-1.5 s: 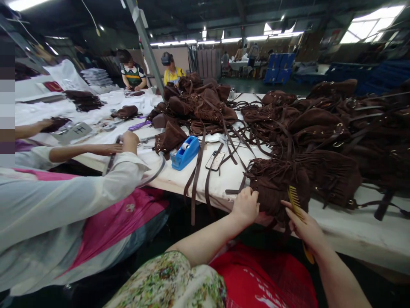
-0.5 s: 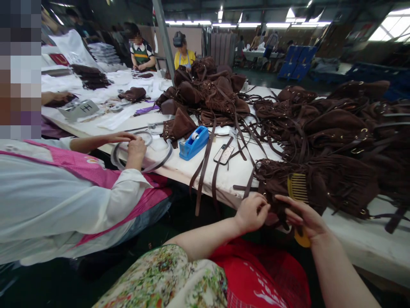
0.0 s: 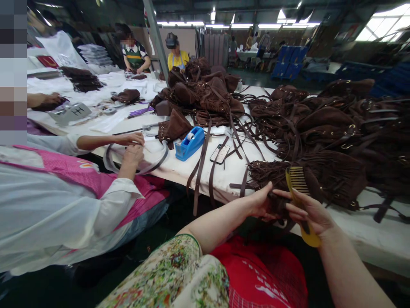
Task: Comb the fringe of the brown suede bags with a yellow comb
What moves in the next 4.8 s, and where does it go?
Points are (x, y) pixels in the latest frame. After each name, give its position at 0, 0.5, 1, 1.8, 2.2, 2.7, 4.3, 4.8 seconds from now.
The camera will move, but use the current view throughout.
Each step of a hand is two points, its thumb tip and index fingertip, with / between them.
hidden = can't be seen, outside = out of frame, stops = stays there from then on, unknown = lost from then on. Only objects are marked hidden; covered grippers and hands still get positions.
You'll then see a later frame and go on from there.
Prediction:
yellow comb: (302, 202) (281, 219) (303, 203) (285, 217) (294, 228) (302, 214) (297, 215) (286, 200)
brown suede fringed bag: (285, 184) (295, 190) (288, 186) (289, 188) (292, 190) (292, 189) (281, 178) (276, 175)
left hand: (269, 183)/(286, 206) (295, 198)/(285, 201) (294, 201)/(300, 205) (291, 201)/(283, 204) (303, 204)/(298, 212) (285, 191)/(301, 204) (294, 187)/(286, 193) (286, 186)/(283, 191)
right hand: (290, 191)/(274, 194) (277, 220)/(272, 208) (307, 207)/(310, 211) (287, 225)/(287, 220) (297, 233)/(294, 226) (301, 212)/(296, 215) (300, 225)/(304, 223) (286, 204)/(289, 208)

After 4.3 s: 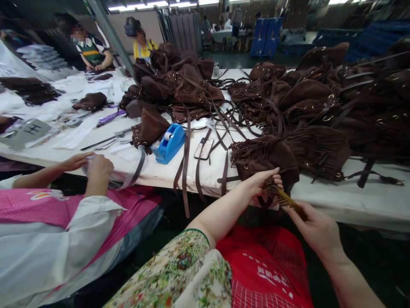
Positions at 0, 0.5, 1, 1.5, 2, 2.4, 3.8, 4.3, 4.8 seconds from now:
yellow comb: (286, 199) (274, 186) (273, 206) (295, 188) (259, 204) (253, 213) (265, 210) (277, 212) (315, 202)
brown suede fringed bag: (267, 164) (262, 162) hidden hidden (252, 161) (245, 163) (247, 168) (244, 164) (241, 161)
right hand: (289, 210)/(293, 206) (274, 190)/(278, 193) (269, 213)/(279, 220) (288, 197)/(290, 202) (259, 210)/(264, 216) (255, 221)/(261, 227) (264, 220)/(266, 226) (274, 224)/(276, 225) (304, 212)/(306, 216)

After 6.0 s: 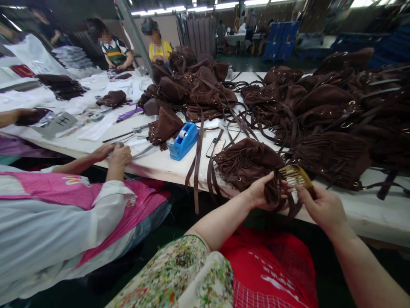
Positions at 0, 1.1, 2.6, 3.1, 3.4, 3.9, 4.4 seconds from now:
yellow comb: (300, 180) (255, 238) (296, 190) (276, 200) (281, 198) (270, 186) (251, 232)
left hand: (273, 175)/(287, 183) (271, 177)/(282, 185) (265, 173)/(274, 186) (263, 175)/(277, 182) (260, 174)/(277, 180) (256, 171)/(274, 178) (264, 173)/(272, 176)
right hand: (296, 189)/(296, 192) (255, 240)/(269, 245) (282, 191)/(287, 186) (269, 209)/(265, 199) (275, 208)/(278, 195) (272, 194)/(276, 195) (250, 237)/(262, 243)

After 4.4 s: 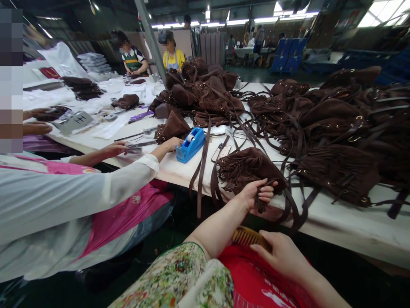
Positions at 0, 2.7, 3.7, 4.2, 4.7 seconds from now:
yellow comb: (252, 239) (384, 212) (339, 201) (318, 178) (317, 183)
brown suede fringed bag: (250, 172) (216, 99) stops
brown suede fringed bag: (340, 174) (340, 174) (297, 180) (289, 189) (283, 186)
left hand: (268, 181)/(276, 183) (281, 199)/(275, 184) unknown
right hand: (252, 244)/(264, 252) (360, 212)/(375, 210) (346, 197)/(347, 187) (325, 180)/(325, 177) (317, 192)/(316, 192)

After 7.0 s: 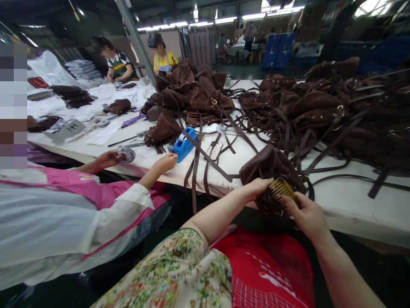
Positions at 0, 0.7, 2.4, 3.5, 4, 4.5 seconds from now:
yellow comb: (284, 191) (269, 194) (288, 200) (300, 172) (272, 186) (262, 206)
brown suede fringed bag: hidden (271, 177) (270, 180) (261, 169) (260, 170) (259, 174)
right hand: (280, 201)/(284, 209) (269, 199)/(275, 205) (286, 210)/(283, 210) (298, 180)/(299, 188) (274, 191)/(275, 199) (265, 201)/(272, 214)

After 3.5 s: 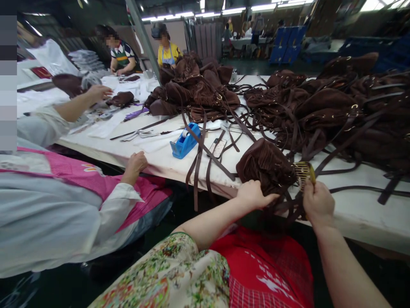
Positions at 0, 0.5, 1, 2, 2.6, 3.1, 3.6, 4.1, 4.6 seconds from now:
yellow comb: (307, 175) (277, 187) (265, 207) (270, 230) (278, 187) (269, 209) (268, 221) (270, 221) hidden
left hand: (277, 196)/(258, 189) (264, 197)/(261, 196) (261, 179)/(254, 197) (267, 182)/(263, 181) (263, 198)/(263, 204) (274, 184)/(275, 170) (275, 182)/(272, 170) (290, 203)/(273, 174) (280, 208)/(275, 183)
right hand: (305, 183)/(305, 191) (279, 192)/(279, 200) (269, 202)/(275, 215) (266, 240)/(267, 251) (279, 194)/(283, 202) (267, 213)/(276, 217) (265, 226)/(266, 228) (266, 226)/(266, 231) unknown

